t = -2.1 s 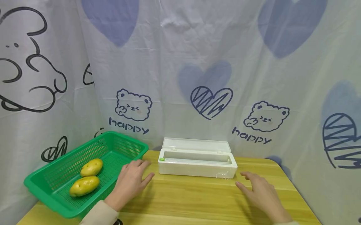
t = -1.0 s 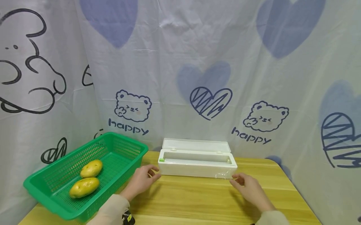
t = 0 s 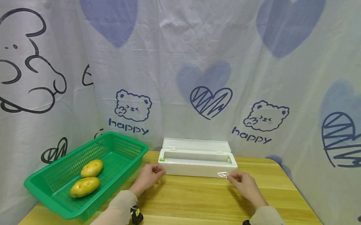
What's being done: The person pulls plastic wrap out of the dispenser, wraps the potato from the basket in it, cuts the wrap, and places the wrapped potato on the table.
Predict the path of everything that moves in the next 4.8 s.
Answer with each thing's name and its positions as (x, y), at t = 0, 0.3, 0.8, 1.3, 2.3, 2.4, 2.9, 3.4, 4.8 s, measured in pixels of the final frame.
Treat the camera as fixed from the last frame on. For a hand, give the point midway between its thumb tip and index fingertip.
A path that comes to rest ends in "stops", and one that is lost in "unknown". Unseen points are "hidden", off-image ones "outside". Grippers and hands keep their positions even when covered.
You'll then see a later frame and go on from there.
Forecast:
clear plastic wrap sheet: (197, 169) (197, 169) (197, 169) (198, 169) (198, 168) (198, 168) (198, 166) (198, 165) (198, 161)
left hand: (165, 169) (164, 170) (163, 171) (166, 170) (166, 168) (167, 168) (166, 169) (167, 165) (167, 154)
right hand: (224, 174) (225, 174) (228, 174) (228, 175) (228, 169) (228, 171) (227, 172) (229, 168) (228, 158)

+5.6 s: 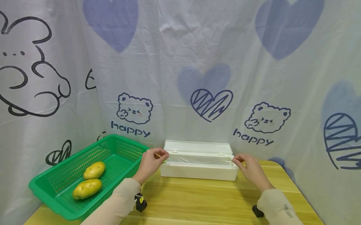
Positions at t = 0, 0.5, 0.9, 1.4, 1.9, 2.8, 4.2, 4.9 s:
clear plastic wrap sheet: (200, 160) (199, 160) (199, 159) (199, 159) (199, 159) (200, 157) (200, 154) (200, 151)
left hand: (168, 153) (168, 152) (168, 152) (168, 151) (168, 149) (168, 147) (168, 140) (167, 137)
right hand: (229, 158) (228, 155) (227, 158) (227, 154) (228, 152) (231, 152) (232, 145) (233, 141)

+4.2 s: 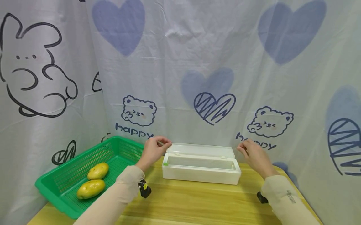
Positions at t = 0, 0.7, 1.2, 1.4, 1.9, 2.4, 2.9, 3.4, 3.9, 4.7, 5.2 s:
clear plastic wrap sheet: (202, 156) (203, 154) (203, 152) (203, 151) (203, 150) (203, 148) (204, 146) (204, 143) (204, 141) (204, 138) (204, 136)
left hand: (171, 142) (170, 139) (170, 137) (170, 136) (170, 133) (169, 129) (170, 125) (169, 120) (169, 115) (168, 109) (168, 106)
right hand: (234, 148) (235, 144) (236, 142) (236, 141) (237, 138) (238, 136) (239, 131) (240, 126) (241, 121) (244, 114) (246, 110)

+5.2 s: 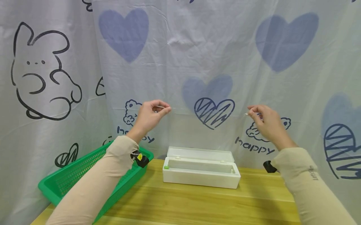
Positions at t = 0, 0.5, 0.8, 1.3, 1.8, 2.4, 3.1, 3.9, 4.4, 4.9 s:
clear plastic wrap sheet: (204, 139) (205, 148) (205, 163) (204, 196) (203, 203) (203, 205) stops
left hand: (170, 109) (170, 128) (168, 160) (167, 213) outside outside (158, 202) (136, 172) (124, 169) (114, 171)
right hand: (244, 115) (248, 131) (247, 158) (242, 213) outside outside outside (238, 214) (239, 211) (241, 211)

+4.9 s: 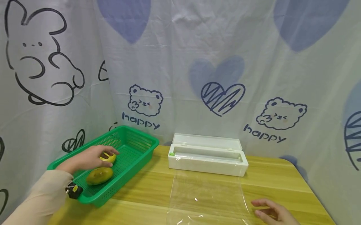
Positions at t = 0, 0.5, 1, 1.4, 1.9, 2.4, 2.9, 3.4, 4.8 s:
yellow potato: (99, 176) (99, 176) (99, 176) (100, 176) (103, 176) (105, 174) (109, 163) (116, 154) (167, 169)
left hand: (120, 158) (114, 161) (112, 165) (110, 170) (114, 169) (116, 167) (119, 155) (124, 146) (171, 163)

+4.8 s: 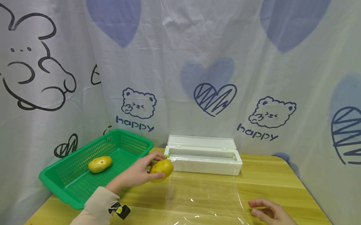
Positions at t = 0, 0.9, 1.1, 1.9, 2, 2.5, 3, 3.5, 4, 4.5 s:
yellow potato: (161, 170) (191, 187) (196, 191) (207, 202) (207, 202) stops
left hand: (166, 164) (194, 181) (199, 186) (209, 197) (209, 197) (209, 198) (207, 197) (190, 196) (169, 224) (166, 224)
right hand: (246, 201) (246, 201) (246, 201) (246, 202) (246, 202) (246, 202) (245, 202) (242, 207) (240, 221) (239, 222)

